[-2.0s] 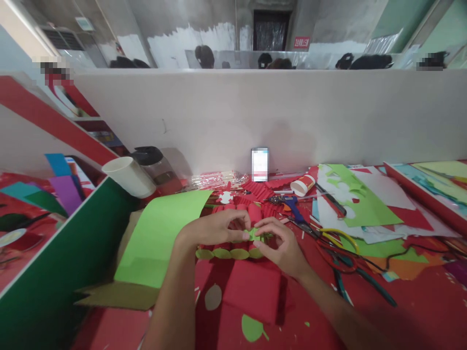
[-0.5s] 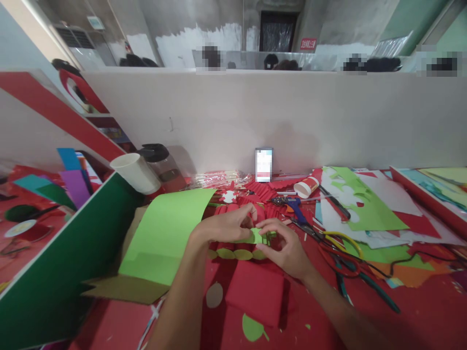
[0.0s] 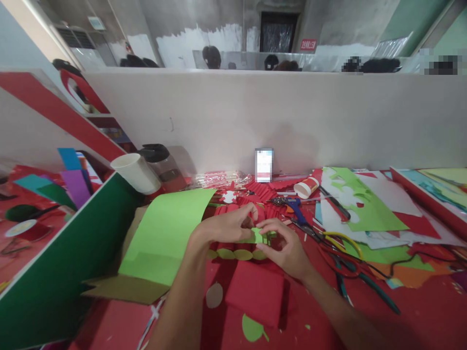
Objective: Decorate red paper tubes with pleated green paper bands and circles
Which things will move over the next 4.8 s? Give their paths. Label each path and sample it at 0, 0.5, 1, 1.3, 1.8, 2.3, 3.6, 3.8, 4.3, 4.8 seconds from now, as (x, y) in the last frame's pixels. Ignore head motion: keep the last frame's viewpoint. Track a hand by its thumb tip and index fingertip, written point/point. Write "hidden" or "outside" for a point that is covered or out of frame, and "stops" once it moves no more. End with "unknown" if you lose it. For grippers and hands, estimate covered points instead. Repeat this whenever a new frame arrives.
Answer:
left hand: (252, 238)/(255, 226) (254, 242)/(255, 228) (254, 241)/(257, 225) (253, 241)/(254, 226) (252, 241)/(252, 227) (252, 234)/(256, 225) (255, 236)/(251, 230) (255, 237)/(255, 231) (259, 238)/(251, 236) (257, 241)/(253, 242)

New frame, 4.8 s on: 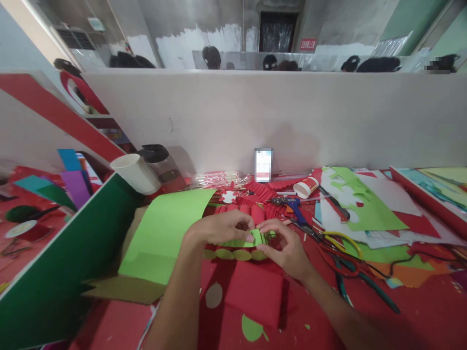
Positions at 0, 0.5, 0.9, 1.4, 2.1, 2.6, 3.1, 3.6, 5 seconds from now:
red paper tube bundle with green pleated band and circles: (239, 234) (239, 234) (239, 234) (239, 234) (239, 230) (241, 228) (243, 229) (238, 233) (265, 234)
left hand: (256, 241)/(253, 242) (255, 245)/(255, 242) (255, 242)/(250, 244) (254, 240)/(246, 242) (260, 234)/(251, 238) (258, 239)/(252, 241) (251, 233)/(254, 227) (196, 264)/(219, 228) (248, 209)/(243, 201)
right hand: (259, 247)/(261, 235) (261, 245)/(262, 234) (260, 246)/(259, 238) (259, 245)/(255, 236) (257, 246)/(258, 234) (257, 249)/(258, 234) (263, 248)/(263, 236) (276, 263)/(255, 243) (291, 211)/(283, 203)

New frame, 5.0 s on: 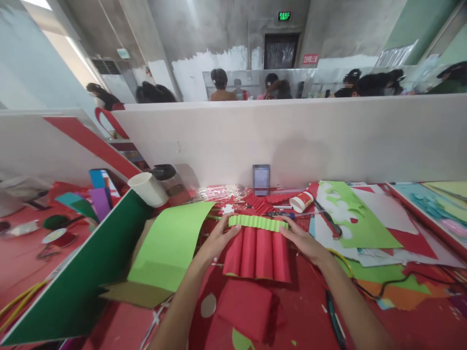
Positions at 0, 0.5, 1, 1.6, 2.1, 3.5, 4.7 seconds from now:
red paper tube bundle with green pleated band and circles: (257, 249) (254, 240) (253, 240) (255, 231) (254, 247) (251, 253) (249, 257)
left hand: (241, 225)/(239, 216) (241, 214)/(236, 205) (244, 215)/(243, 206) (238, 227)/(235, 203) (234, 266)/(232, 226) (249, 267)/(259, 233) (256, 267)/(266, 237)
right hand: (281, 227)/(276, 218) (276, 223)/(275, 217) (276, 228)/(275, 219) (276, 248)/(279, 212) (275, 269)/(272, 231) (269, 273)/(268, 233) (275, 295)/(271, 229)

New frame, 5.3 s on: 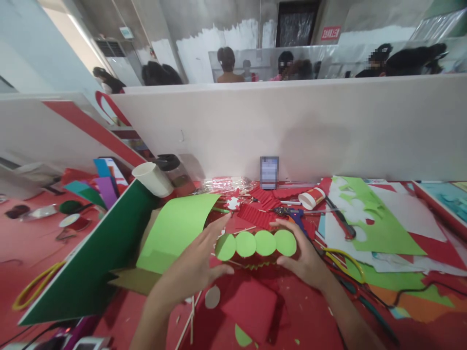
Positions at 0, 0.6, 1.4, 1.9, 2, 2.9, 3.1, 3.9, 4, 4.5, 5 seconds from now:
red paper tube bundle with green pleated band and circles: (256, 247) (259, 236) (262, 238) (264, 237) (262, 240) (249, 242) (250, 238) (244, 234) stops
left hand: (232, 264)/(231, 216) (234, 228)/(231, 211) (242, 224)/(238, 208) (238, 248)/(242, 214) (237, 252)/(245, 216) (247, 250)/(252, 234) (250, 244)/(251, 233) (243, 241)/(245, 230) (242, 240)/(244, 230) stops
right hand: (276, 258)/(278, 222) (285, 214)/(279, 200) (281, 224)/(285, 204) (280, 255)/(285, 215) (278, 258)/(281, 219) (288, 195)/(289, 186) (274, 175)/(279, 171) (273, 177)/(276, 172) (273, 180)/(275, 173) (268, 186)/(274, 177) (268, 186)/(274, 178)

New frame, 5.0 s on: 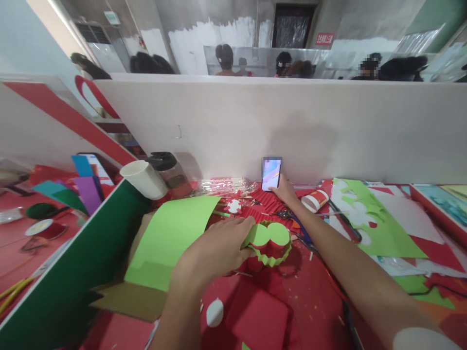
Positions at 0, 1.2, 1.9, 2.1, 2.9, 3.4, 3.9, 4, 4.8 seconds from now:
left hand: (250, 250)/(250, 240) (243, 257)/(260, 241) (246, 279)/(261, 261) (249, 275)/(259, 253) (267, 274)/(272, 256) (269, 275)/(271, 259) (269, 264)/(268, 265) (269, 262)/(266, 263) (269, 253)/(264, 258)
right hand: (269, 188)/(276, 179) (283, 269)/(285, 232) (281, 280)/(274, 256) (281, 278)/(274, 255) (276, 274)/(272, 253) (277, 267)/(272, 250) (279, 265)/(274, 250) (289, 262)/(283, 249) (337, 275)/(324, 253)

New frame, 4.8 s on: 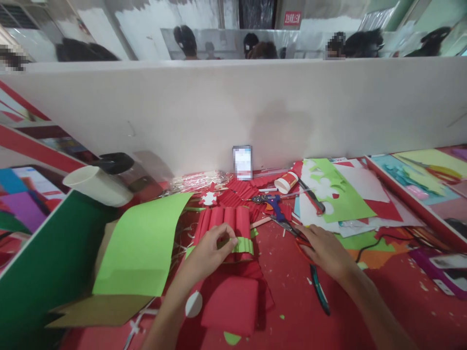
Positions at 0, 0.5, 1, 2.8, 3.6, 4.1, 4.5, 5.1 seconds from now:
scissors with red and yellow handles: (309, 241) (312, 245) (314, 246) hidden hidden (264, 279) stops
left hand: (237, 238)/(234, 243) (239, 239)/(235, 245) (237, 239)/(234, 244) (243, 232)/(242, 229) (243, 235)/(242, 232) stops
right hand: (306, 246)/(295, 228) (315, 246)/(306, 233) (314, 251)/(301, 238) unknown

